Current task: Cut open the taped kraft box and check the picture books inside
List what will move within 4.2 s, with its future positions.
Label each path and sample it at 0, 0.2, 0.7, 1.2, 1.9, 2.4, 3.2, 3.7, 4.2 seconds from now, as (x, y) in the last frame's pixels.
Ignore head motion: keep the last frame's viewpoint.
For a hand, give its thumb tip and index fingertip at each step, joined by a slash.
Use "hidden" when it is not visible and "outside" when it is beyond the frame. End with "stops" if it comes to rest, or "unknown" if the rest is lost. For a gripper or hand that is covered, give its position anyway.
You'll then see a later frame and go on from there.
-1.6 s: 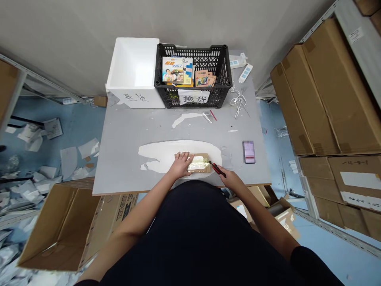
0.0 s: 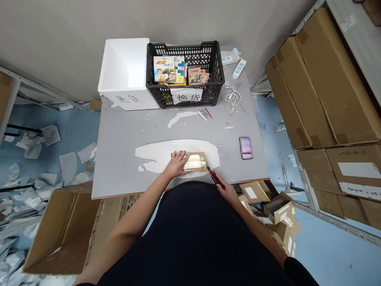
red and black utility knife: (215, 178) (218, 174) (216, 172) (216, 173) (219, 174) (214, 167) (214, 168) (219, 172) (222, 155)
right hand: (218, 186)/(216, 175) (219, 181)/(219, 172) (218, 178)/(216, 169) (218, 179)/(216, 169) (222, 181)/(221, 171) (216, 173)/(213, 163) (217, 173)/(213, 163) (222, 179)/(220, 169) (221, 161)/(224, 154)

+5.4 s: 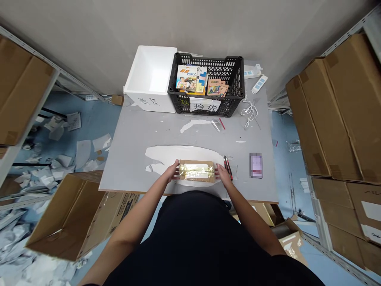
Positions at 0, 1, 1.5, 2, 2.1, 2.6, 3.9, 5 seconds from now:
small taped kraft box: (196, 171) (196, 160) (196, 157) (196, 156) (196, 156) (196, 154) (196, 170) (194, 171)
red and black utility knife: (228, 168) (228, 168) (228, 168) (228, 168) (228, 168) (228, 168) (228, 168) (206, 172)
left hand: (178, 160)/(183, 165) (184, 148)/(185, 148) (187, 167)/(183, 154) (189, 166)/(185, 156) (188, 166)/(185, 156) (186, 159)/(184, 155) (186, 181)/(190, 175) (190, 189)/(195, 179)
right hand: (219, 165)/(215, 164) (212, 152)/(212, 148) unknown

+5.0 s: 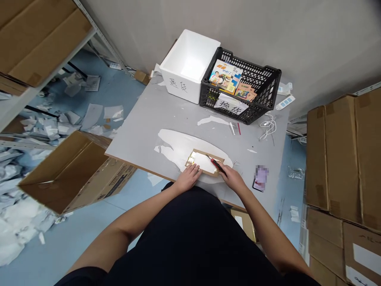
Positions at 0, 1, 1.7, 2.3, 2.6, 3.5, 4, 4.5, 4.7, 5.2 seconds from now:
red and black utility knife: (219, 168) (207, 164) (228, 172) (235, 178) (239, 180) (233, 179) (231, 179) (229, 177) stops
left hand: (196, 180)/(204, 171) (196, 180)/(203, 171) (197, 179)/(203, 171) (197, 179)/(204, 172) (196, 178)/(204, 172) (201, 172)/(213, 158) stops
right hand: (221, 173)/(217, 162) (213, 169)/(201, 161) (238, 176)/(222, 168) (248, 184)/(230, 175) (248, 188)/(236, 177) (232, 188)/(234, 177) (231, 187)/(232, 176) (228, 186)/(230, 174) (226, 186)/(229, 174) (225, 187)/(229, 175)

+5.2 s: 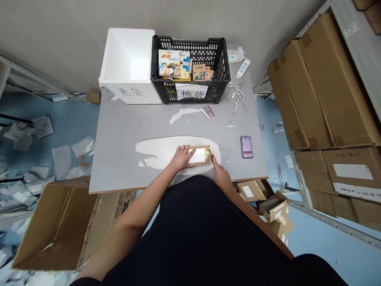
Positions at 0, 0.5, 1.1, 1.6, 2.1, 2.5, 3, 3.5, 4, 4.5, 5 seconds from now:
red and black utility knife: (214, 161) (215, 164) (215, 170) (216, 162) (216, 161) (214, 162) (214, 164) (215, 167) (216, 168) (220, 163) (202, 139)
left hand: (191, 167)/(195, 149) (191, 167)/(194, 150) (191, 167)/(195, 150) (191, 167)/(195, 150) (191, 167)/(195, 150) (192, 167)/(195, 149) (192, 167)/(195, 149) (192, 167)/(195, 150) (191, 167)/(195, 150) (194, 167)/(190, 149) (187, 168)/(189, 161)
right hand: (215, 170)/(214, 158) (216, 173)/(215, 161) (217, 178)/(217, 165) (216, 169)/(217, 158) (216, 168)/(216, 157) (215, 171)/(216, 157) (214, 173)/(215, 159) (215, 175)/(215, 162) (216, 176)/(215, 163) (218, 167)/(221, 161) (200, 142)/(201, 141)

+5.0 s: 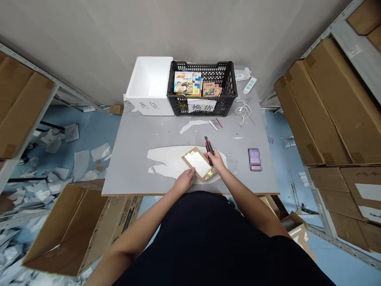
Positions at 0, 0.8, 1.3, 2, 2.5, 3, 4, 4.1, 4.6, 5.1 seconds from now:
red and black utility knife: (210, 149) (223, 167) (222, 169) (223, 169) (226, 168) (226, 173) (231, 172) (228, 170) stops
left hand: (194, 177)/(196, 169) (200, 177)/(199, 157) stops
right hand: (208, 152)/(208, 151) (222, 175)/(224, 165) (223, 177)/(223, 167) (223, 176)/(223, 166) (227, 175)/(225, 165) (228, 179)/(225, 168) (232, 177)/(230, 169) (230, 176)/(228, 167) (228, 175)/(226, 166) (228, 179)/(226, 168)

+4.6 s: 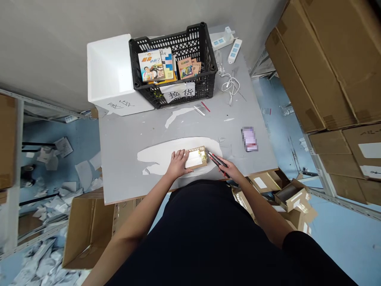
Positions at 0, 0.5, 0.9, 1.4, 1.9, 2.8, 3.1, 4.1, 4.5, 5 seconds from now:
red and black utility knife: (217, 160) (217, 162) (216, 160) (216, 160) (218, 164) (222, 150) (223, 146) (217, 149) stops

